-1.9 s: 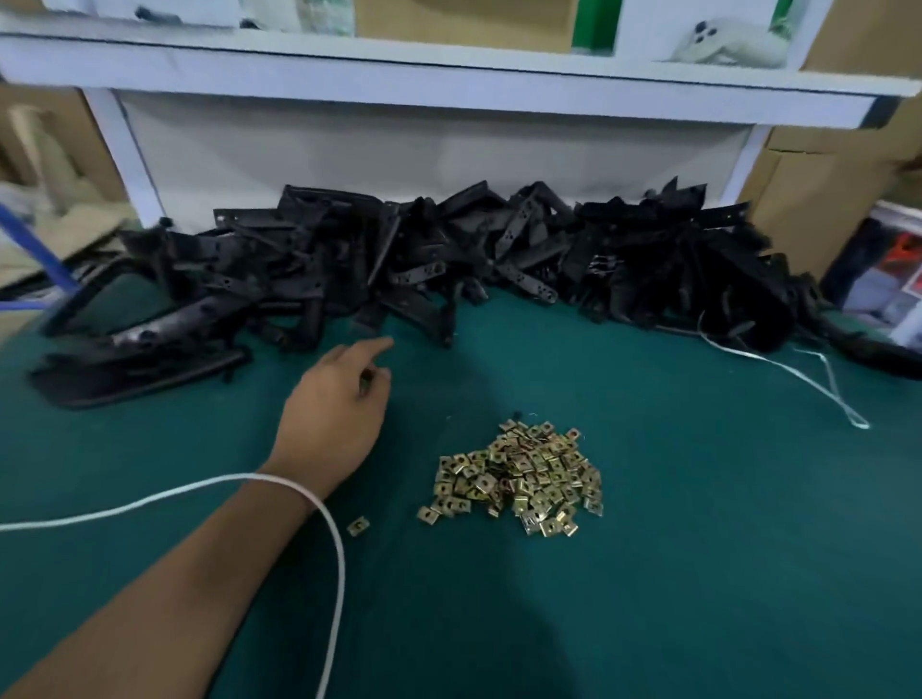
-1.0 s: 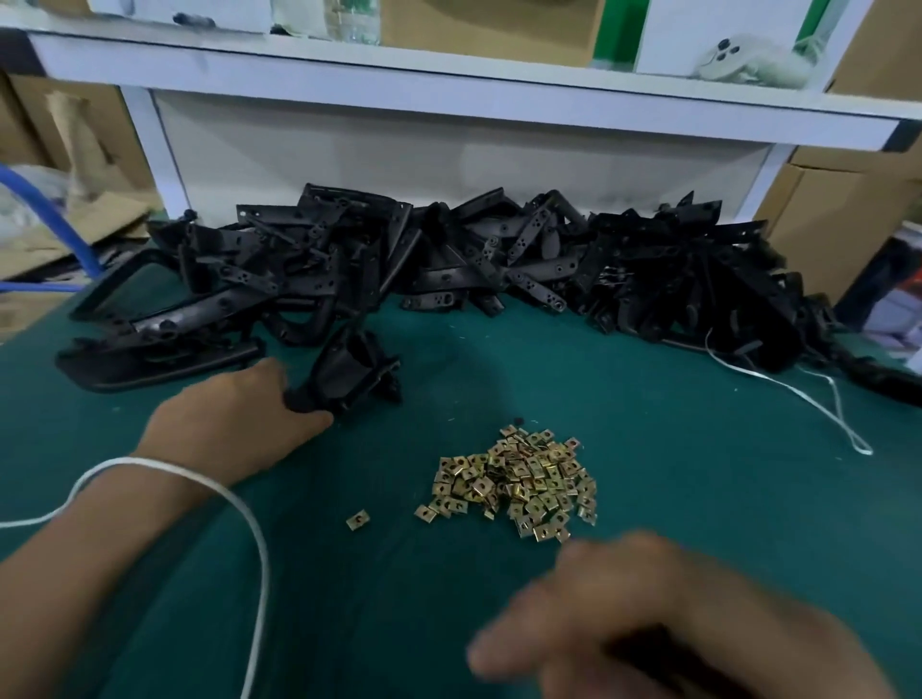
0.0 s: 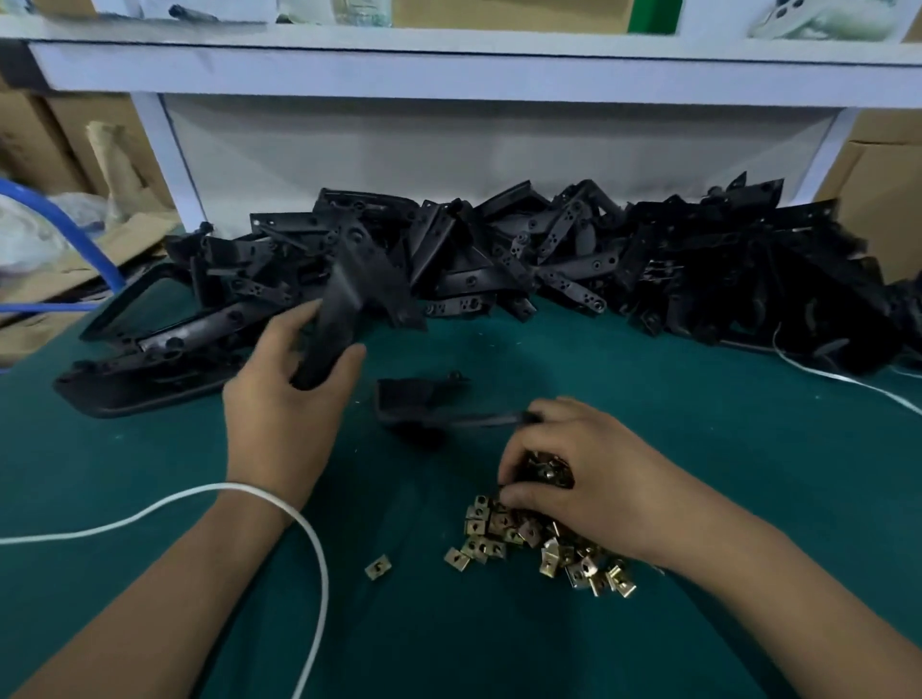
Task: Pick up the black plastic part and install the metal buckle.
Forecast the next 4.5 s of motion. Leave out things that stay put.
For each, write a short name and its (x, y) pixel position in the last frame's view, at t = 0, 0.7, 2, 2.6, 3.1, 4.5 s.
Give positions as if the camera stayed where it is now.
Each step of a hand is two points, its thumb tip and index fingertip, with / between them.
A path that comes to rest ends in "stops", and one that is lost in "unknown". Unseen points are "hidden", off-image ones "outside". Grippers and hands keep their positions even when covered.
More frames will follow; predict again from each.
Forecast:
black L-shaped plastic part: (346, 300) (448, 379) (480, 413) (486, 441) (466, 398) (468, 388)
brass metal buckle: hidden (577, 366) (516, 388) (517, 410) (486, 362) (486, 357)
left hand: (360, 348)/(326, 304) (463, 429)/(439, 434) (451, 437)/(475, 350) (461, 458)/(490, 375) (452, 418)/(457, 336) (437, 415)/(447, 328)
right hand: (494, 497)/(503, 482) (578, 376)/(587, 378) (527, 408)/(528, 393) (533, 426)/(534, 390) (521, 435)/(521, 427) (507, 413)/(500, 408)

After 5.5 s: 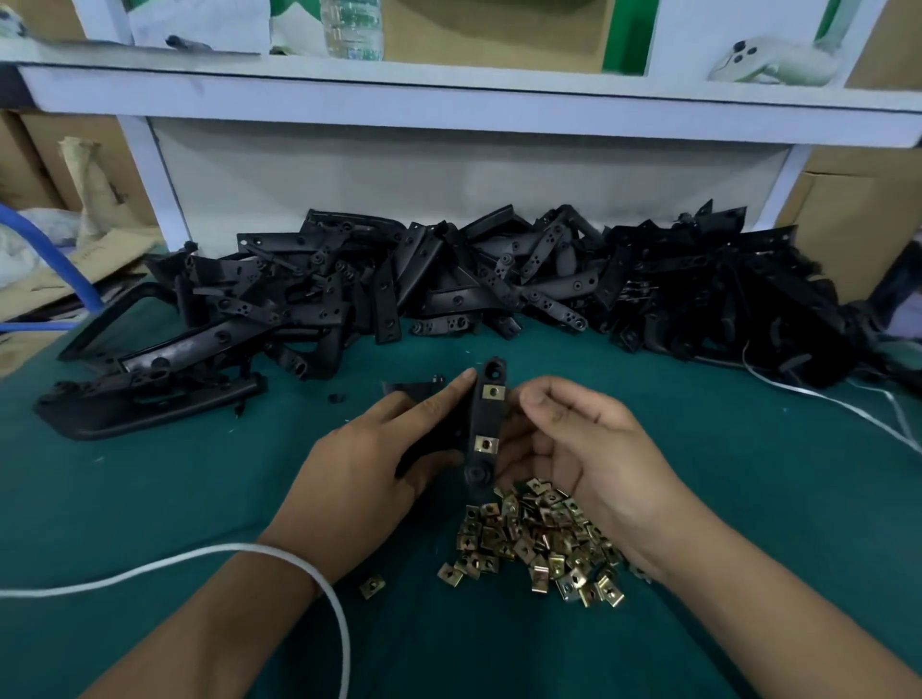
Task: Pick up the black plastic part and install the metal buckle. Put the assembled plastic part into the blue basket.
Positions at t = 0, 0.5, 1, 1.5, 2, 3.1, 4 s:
black L-shaped plastic part: hidden hidden hidden hidden (442, 421) (351, 424) (421, 431)

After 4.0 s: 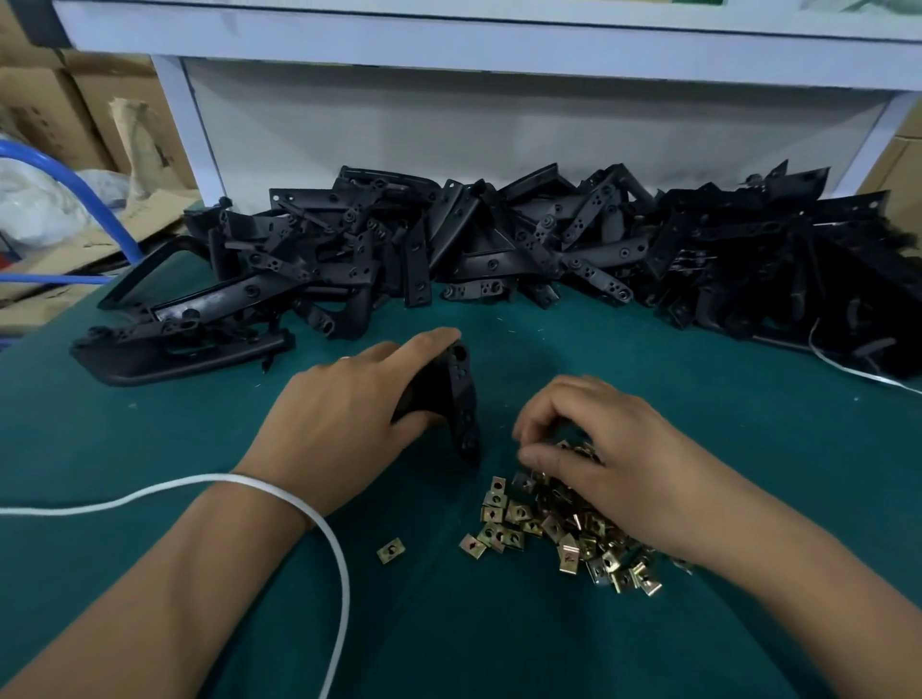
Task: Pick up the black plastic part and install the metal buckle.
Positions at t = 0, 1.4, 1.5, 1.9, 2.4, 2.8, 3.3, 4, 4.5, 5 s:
black L-shaped plastic part: (449, 396) (490, 409) (490, 410) (492, 444) (451, 376) (443, 373) (463, 373) (469, 377) (475, 383) (479, 387)
brass metal buckle: hidden (527, 376) (525, 379) (516, 410) (464, 344) (459, 342) (478, 333) (484, 341) (491, 348) (495, 353)
brass metal buckle: hidden hidden hidden hidden hidden hidden (542, 382) (518, 383) (507, 403) (507, 407)
left hand: (439, 408)/(458, 318) (472, 411)/(512, 315) (472, 413)/(513, 316) (455, 430)/(525, 347) (425, 388)/(455, 295) (425, 389)/(445, 309) (445, 386)/(458, 294) (445, 396)/(463, 308) (451, 402)/(472, 313) (457, 401)/(475, 316)
right hand: (521, 452)/(528, 452) (540, 389)/(529, 372) (537, 392)/(525, 378) (531, 418)/(546, 385) (516, 465)/(526, 458) (512, 495)/(516, 486) (538, 399)/(529, 385) (541, 392)/(510, 366) (516, 415)/(518, 402) (520, 414)/(513, 402)

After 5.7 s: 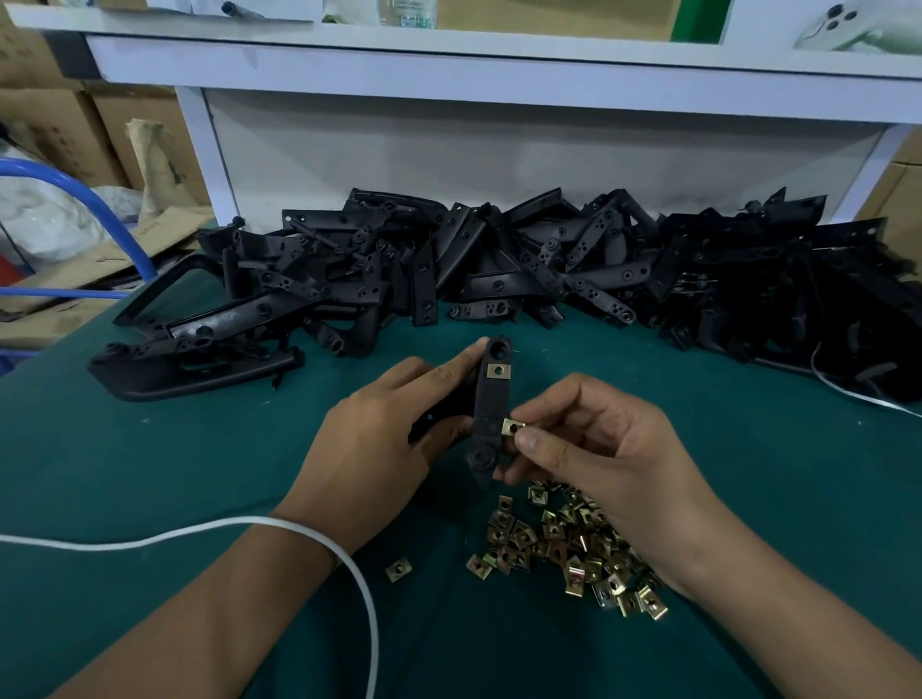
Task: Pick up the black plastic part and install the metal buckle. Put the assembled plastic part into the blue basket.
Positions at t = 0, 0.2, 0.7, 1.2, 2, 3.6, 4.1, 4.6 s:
black L-shaped plastic part: (484, 405) (483, 406) (486, 416) (488, 412) (510, 430) hidden hidden hidden
brass metal buckle: (498, 370) (499, 372) (504, 380) (505, 378) (532, 395) hidden hidden hidden
brass metal buckle: (513, 428) (509, 431) (506, 443) (505, 438) (506, 453) hidden hidden hidden
left hand: (464, 419)/(480, 334) (462, 417)/(478, 332) (464, 423)/(487, 340) (464, 418)/(488, 335) (481, 431)/(517, 355) unknown
right hand: (523, 439)/(521, 428) (521, 440)/(519, 431) (527, 450)/(522, 441) (521, 447)/(521, 437) (519, 453)/(521, 450) unknown

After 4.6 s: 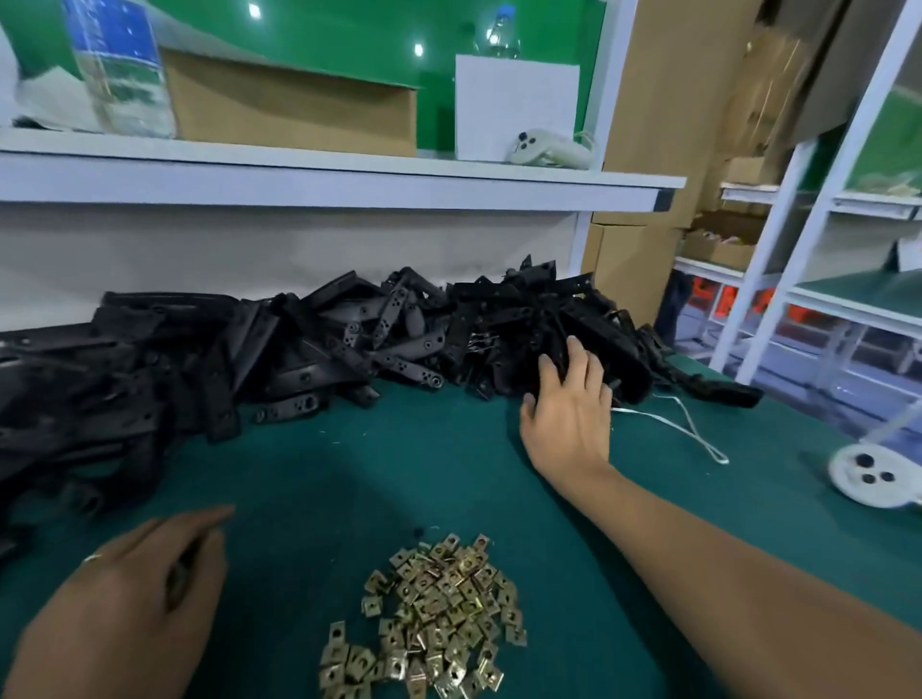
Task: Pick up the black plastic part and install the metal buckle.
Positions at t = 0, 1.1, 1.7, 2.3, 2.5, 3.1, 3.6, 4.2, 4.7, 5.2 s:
black L-shaped plastic part: hidden (235, 499) (127, 550) (182, 510) (224, 512) (287, 523) (294, 522) (325, 538) (338, 540) (337, 547)
black L-shaped plastic part: hidden (408, 492) (352, 534) (423, 436) (415, 427) stops
brass metal buckle: hidden hidden hidden hidden hidden (397, 523) (393, 474) (374, 483) (368, 497) (357, 511)
left hand: (212, 542)/(241, 505) (256, 515)/(233, 454) (104, 544)/(114, 507) (208, 548)/(173, 467) (236, 561)/(222, 477) (270, 576)/(275, 473) (294, 567)/(288, 451) (313, 572)/(318, 459) (311, 576)/(323, 460) (309, 566)/(317, 455)
right hand: (530, 398)/(550, 366) (375, 554)/(271, 559) (406, 513)/(404, 493) (425, 475)/(430, 487) (392, 560)/(377, 543) (400, 514)/(398, 505) (408, 476)/(391, 468) (388, 492)/(369, 471) (380, 495)/(362, 497) (370, 507)/(357, 515)

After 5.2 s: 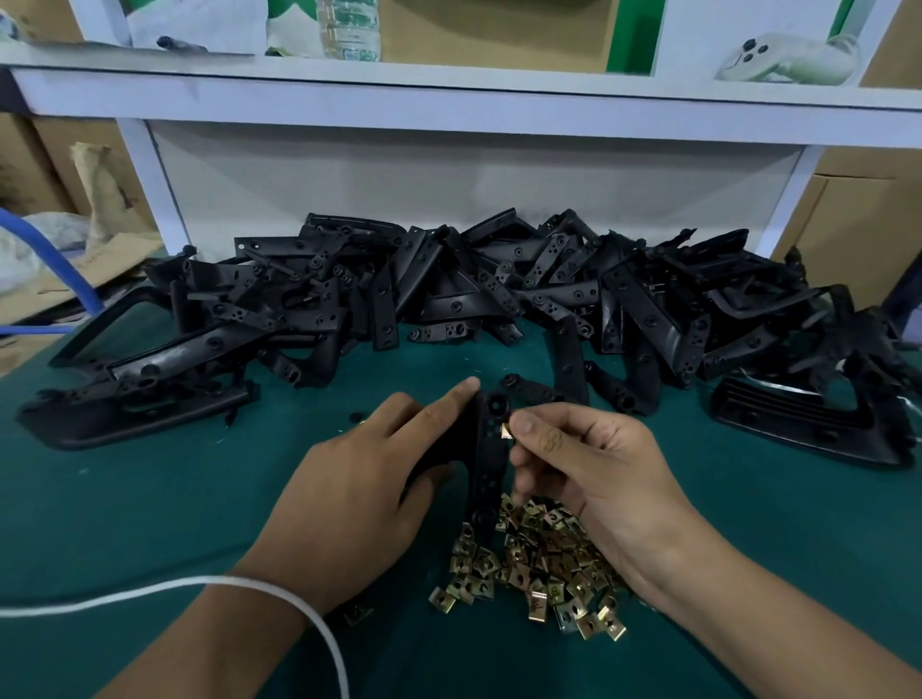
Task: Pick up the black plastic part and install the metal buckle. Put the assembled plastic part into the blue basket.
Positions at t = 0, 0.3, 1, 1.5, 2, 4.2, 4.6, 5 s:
black L-shaped plastic part: (481, 458) (478, 453) (373, 357) (396, 367) (428, 401) hidden hidden hidden
brass metal buckle: (506, 429) (508, 424) (368, 324) (395, 334) (435, 363) hidden hidden hidden
brass metal buckle: (357, 611) (357, 611) (357, 611) (362, 632) (515, 404) hidden hidden hidden
left hand: (454, 468)/(475, 369) (455, 468)/(471, 368) (377, 397)/(346, 323) (391, 404)/(367, 334) (411, 428)/(404, 347) unknown
right hand: (519, 428)/(504, 435) (524, 435)/(499, 432) (463, 498)/(458, 498) (348, 623)/(355, 615) (515, 418)/(506, 397) unknown

